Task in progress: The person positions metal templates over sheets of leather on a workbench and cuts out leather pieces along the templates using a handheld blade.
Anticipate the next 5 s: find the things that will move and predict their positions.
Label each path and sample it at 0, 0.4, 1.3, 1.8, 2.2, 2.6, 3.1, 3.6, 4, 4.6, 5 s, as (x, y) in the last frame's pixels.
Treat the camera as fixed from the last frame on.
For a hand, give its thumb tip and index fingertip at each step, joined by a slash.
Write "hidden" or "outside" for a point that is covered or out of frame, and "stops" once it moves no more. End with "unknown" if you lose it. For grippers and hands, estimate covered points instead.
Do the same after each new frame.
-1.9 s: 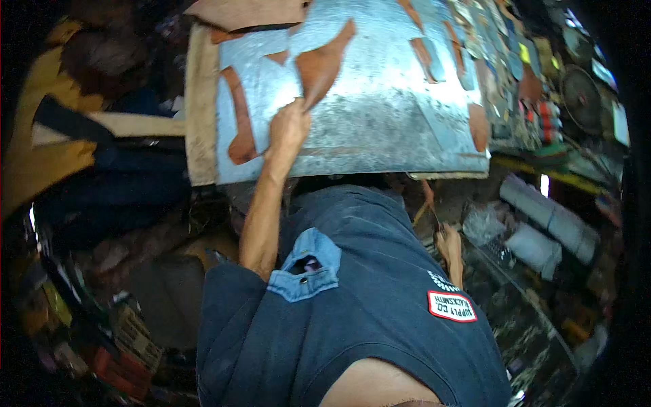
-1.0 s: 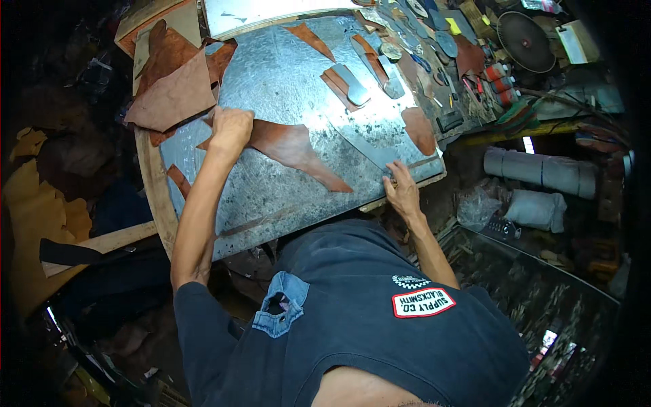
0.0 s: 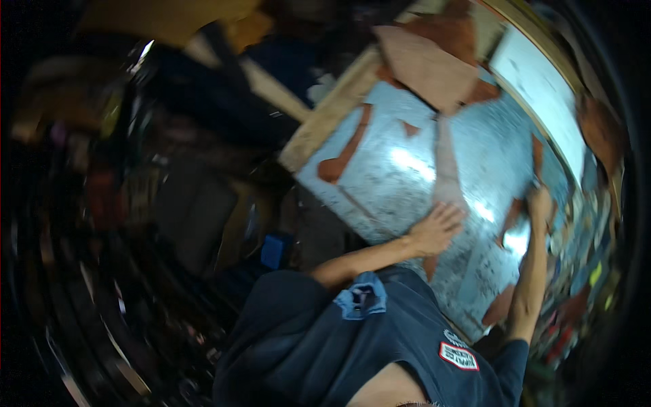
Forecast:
small triangular brown leather piece: (537, 158) (462, 205) (411, 193) (403, 189) stops
dark-handled cutting knife: (535, 186) (466, 250) (420, 258) (426, 243) (425, 242) (424, 248) hidden hidden hidden hidden (414, 247)
left hand: (453, 245)/(464, 226) (450, 197)/(457, 192) (415, 186)/(422, 179) (406, 187)/(410, 161) (414, 215)/(419, 189) (335, 187)/(346, 173) (157, 302)/(157, 297) (135, 305)/(146, 302) (110, 294)/(131, 293) (92, 300)/(118, 299) (68, 314)/(95, 334)
right hand: (536, 193)/(539, 194) (466, 231)/(465, 234) (435, 229)/(427, 227) (436, 214)/(428, 215) (435, 214)/(431, 214) (433, 216)/(428, 217) (439, 218)/(429, 232) (429, 216)/(422, 231) (429, 221)/(423, 228) (429, 216)/(423, 219) (422, 218)/(414, 218)

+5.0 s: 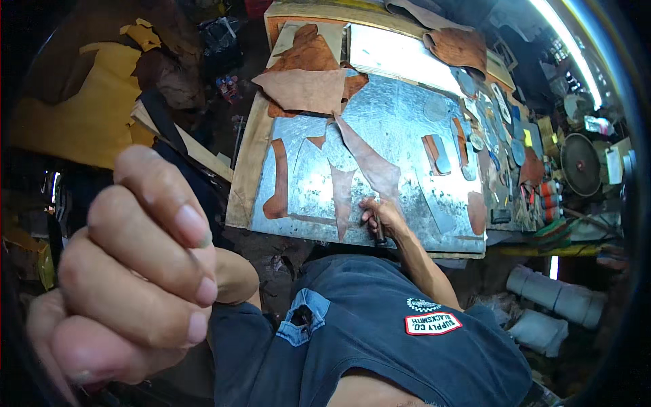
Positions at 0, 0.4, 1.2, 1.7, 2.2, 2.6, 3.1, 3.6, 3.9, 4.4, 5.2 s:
dark-handled cutting knife: (378, 226) (373, 227) (368, 227) (374, 231) (374, 219) (374, 224) (372, 223) (374, 226) (368, 224) (378, 229) (432, 229)
left hand: (93, 360)/(166, 379) outside/(168, 293) (515, 338)/(557, 317) (543, 231)/(563, 209) (443, 103)/(452, 71) (394, 49)/(381, 20) (351, 48)/outside (336, 51)/(326, 47) (302, 76)/(303, 89) (345, 253)/(310, 215) (396, 221)/(379, 196)
right hand: (367, 201)/(362, 206) (363, 204)/(359, 209) (357, 202)/(354, 210) (362, 206)/(358, 213) (365, 214)/(361, 221) (365, 218)/(360, 221) (365, 218)/(361, 222) (366, 216)/(362, 220) (361, 215)/(358, 218) (365, 209)/(361, 213) (429, 230)/(431, 217)

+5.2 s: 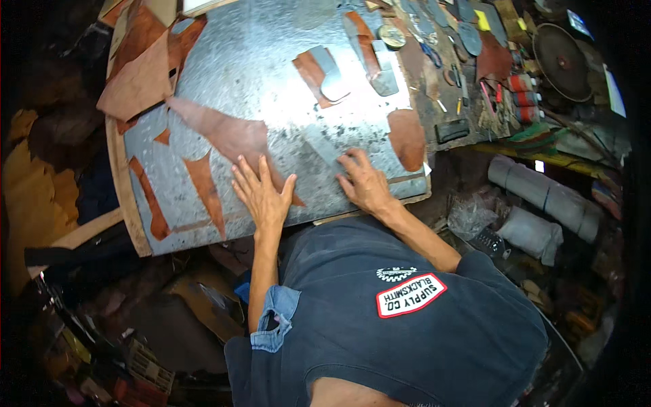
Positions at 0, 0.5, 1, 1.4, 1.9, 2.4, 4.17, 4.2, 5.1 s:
short boot-shaped metal template: (330, 74) (330, 74) (330, 74) (330, 70) (328, 74) (329, 72) (298, 156) (292, 158) (333, 88)
stack of short boot-shaped leather cutouts: (312, 78) (312, 78) (312, 78) (312, 78) (312, 76) (312, 71) (281, 181) (278, 182) (312, 87)
medium metal template with rounded end: (384, 74) (386, 69) (388, 59) (399, 61) stops
dark-handled cutting knife: (346, 175) (383, 101) (381, 88) (349, 87) (340, 94) (338, 93) (348, 169) (342, 169) (374, 126)
left hand: (294, 178)/(261, 157) (271, 185)/(261, 158) (252, 187)/(236, 164) (252, 174)/(234, 163) (259, 171)/(238, 161) (259, 171)/(239, 161) (257, 175)/(261, 167) (259, 175)/(264, 166) (252, 176)/(246, 165)
right hand: (342, 177)/(341, 159) (373, 103)/(384, 87) (369, 90)/(381, 73) (332, 91)/(347, 74) (322, 105)/(340, 80) (331, 98)/(340, 75) (316, 151)/(312, 150) (309, 155)/(306, 152) (348, 106)/(348, 98)

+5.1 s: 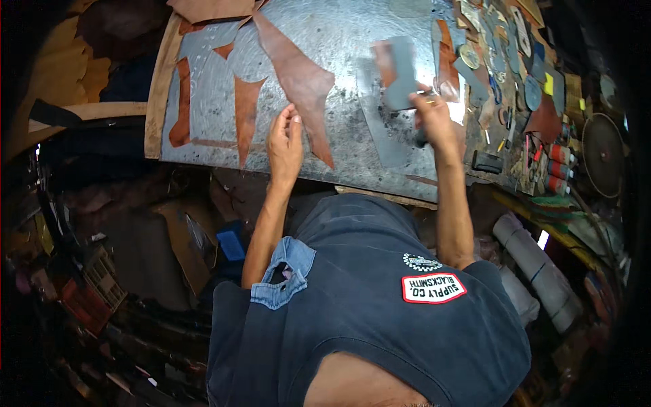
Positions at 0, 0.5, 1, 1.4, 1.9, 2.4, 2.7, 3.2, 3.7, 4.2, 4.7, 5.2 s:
large tapered brown leather piece: (302, 81) (302, 81) (302, 81) (302, 81) (311, 81) (323, 120) (319, 128) stops
short boot-shaped metal template: (402, 73) (426, 79) stops
stack of short boot-shaped leather cutouts: (384, 64) (413, 72) stops
long curved metal template: (378, 127) (378, 127) (369, 119) (368, 142) (402, 153) (397, 97) (342, 104) (323, 112) (320, 108) stops
dark-handled cutting knife: (423, 124) (403, 114) (375, 155) (369, 199) (417, 207) (407, 178) (372, 171) (357, 151) (357, 178) stops
left hand: (296, 118)/(292, 108) (202, 129)/(180, 124) (195, 129)/(180, 118) (312, 143)/(314, 104) (342, 162)/(342, 140) (354, 201)/(361, 172) (295, 96)/(284, 66) (316, 117)/(299, 84) stops
right hand: (408, 96)/(409, 90) (398, 114)/(403, 100) (370, 148)/(382, 131) (366, 195)/(381, 177) (409, 199)/(416, 190) (403, 151)/(408, 143) (364, 146)/(365, 137) (347, 148)/(348, 136) (350, 172)/(355, 155) (350, 172)/(354, 153) (350, 172)/(354, 152) (349, 177)/(352, 153)

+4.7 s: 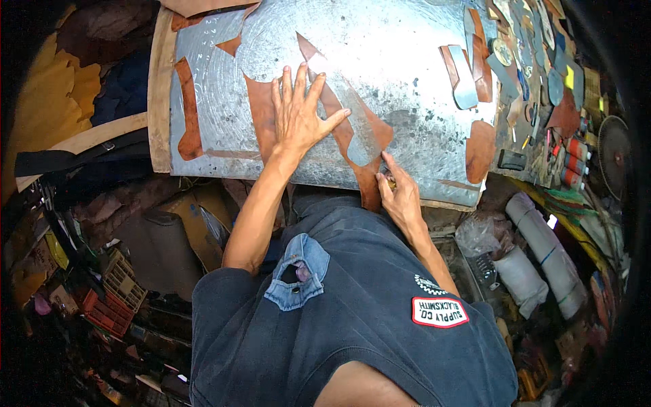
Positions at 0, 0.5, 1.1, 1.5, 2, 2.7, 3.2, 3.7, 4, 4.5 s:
dark-handled cutting knife: (390, 180) (387, 184) (388, 183) (386, 184) (388, 186) (347, 115) (341, 71) (342, 71) stops
left hand: (347, 114)/(322, 76) (344, 118)/(320, 80) (341, 115)/(320, 77) (342, 120)/(318, 80) (341, 120)/(319, 81) (367, 75)/(344, 61) (393, 64)/(373, 44) (396, 68)/(380, 42) (395, 70)/(383, 40) (400, 76)/(389, 50)
right hand: (381, 176)/(385, 154) (380, 181)/(383, 155) (379, 181)/(382, 156) (380, 184)/(382, 157) (381, 183)/(384, 156) (355, 128)/(350, 107) (329, 82)/(326, 70) (331, 80)/(326, 69) (331, 82)/(328, 70) (342, 87)/(339, 80)

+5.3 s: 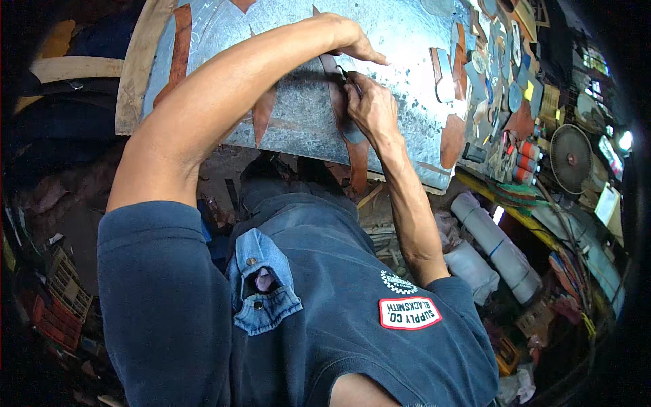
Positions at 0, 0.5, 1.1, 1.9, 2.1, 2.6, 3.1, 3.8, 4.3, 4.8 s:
dark-handled cutting knife: (351, 82) (358, 109) (361, 122) (350, 127) (349, 131) (344, 143) (347, 150) (357, 148) (361, 150) (368, 146)
left hand: (387, 67)/(356, 51) (330, 83)/(345, 63) (346, 93)/(348, 61) (348, 99)/(346, 58) (349, 98)/(347, 58) (349, 99)/(347, 60) (349, 99)/(345, 58) (342, 121)/(343, 65) (340, 124)/(341, 55) (340, 124)/(340, 57)
right hand: (350, 86)/(351, 76) (359, 114)/(359, 104) (361, 128)/(363, 117) (347, 129)/(356, 121) (345, 132)/(355, 125) (340, 145)/(351, 135) (345, 153)/(356, 134) (357, 155)/(356, 138) (365, 157)/(360, 142) (375, 152)/(363, 139)

